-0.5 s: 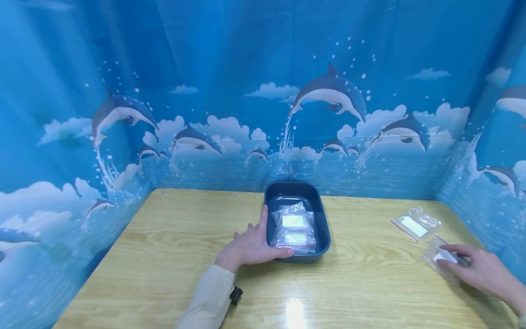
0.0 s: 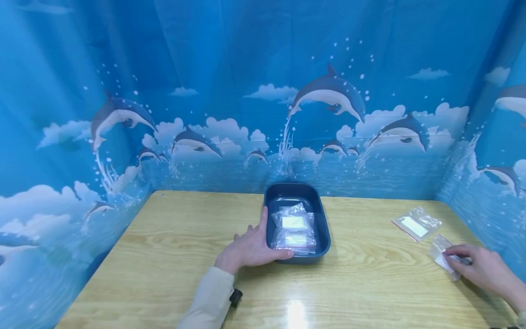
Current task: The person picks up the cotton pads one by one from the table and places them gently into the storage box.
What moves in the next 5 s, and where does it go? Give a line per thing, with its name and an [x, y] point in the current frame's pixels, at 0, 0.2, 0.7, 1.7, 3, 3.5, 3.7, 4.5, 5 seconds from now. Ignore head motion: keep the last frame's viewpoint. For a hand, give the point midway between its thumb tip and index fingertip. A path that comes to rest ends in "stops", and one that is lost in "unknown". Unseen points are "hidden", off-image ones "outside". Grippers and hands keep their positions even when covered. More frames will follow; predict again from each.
cotton pad in clear plastic bag: [443, 257] [443, 256] [436, 254] [415, 240] [369, 215] [349, 210] [342, 211] [312, 208] [297, 207]
right hand: [445, 258] [445, 258] [440, 255] [418, 239] [372, 217] [352, 212] [346, 212] [316, 213] [301, 213]

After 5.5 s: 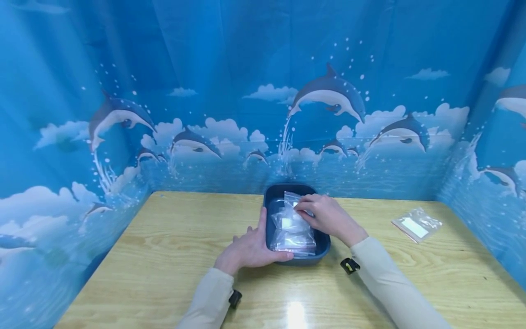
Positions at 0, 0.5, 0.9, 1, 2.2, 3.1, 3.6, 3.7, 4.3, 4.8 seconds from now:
right hand: [296, 214] [298, 213] [309, 210] [311, 209] [349, 213] [380, 215] [402, 215] [406, 216] [420, 220] [419, 225]

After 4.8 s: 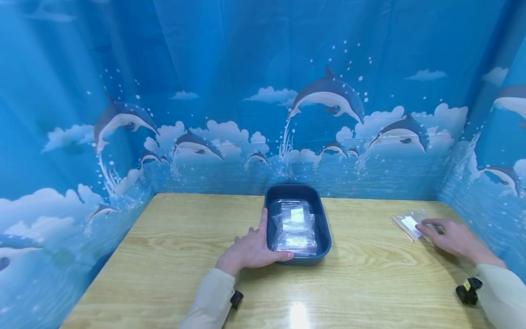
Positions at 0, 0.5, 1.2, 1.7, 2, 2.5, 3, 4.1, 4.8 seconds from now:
cotton pad in clear plastic bag: [413, 224] [412, 226] [407, 227] [397, 223] [389, 223] [375, 220] [363, 220] [329, 216] [311, 217]
right hand: [420, 225] [420, 230] [416, 228] [405, 223] [396, 222] [383, 219] [372, 220] [338, 215] [318, 216]

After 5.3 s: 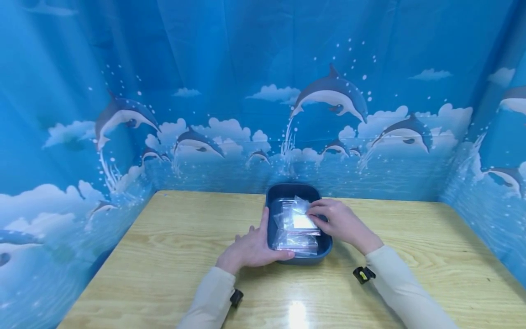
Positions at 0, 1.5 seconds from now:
right hand: [308, 218] [292, 228]

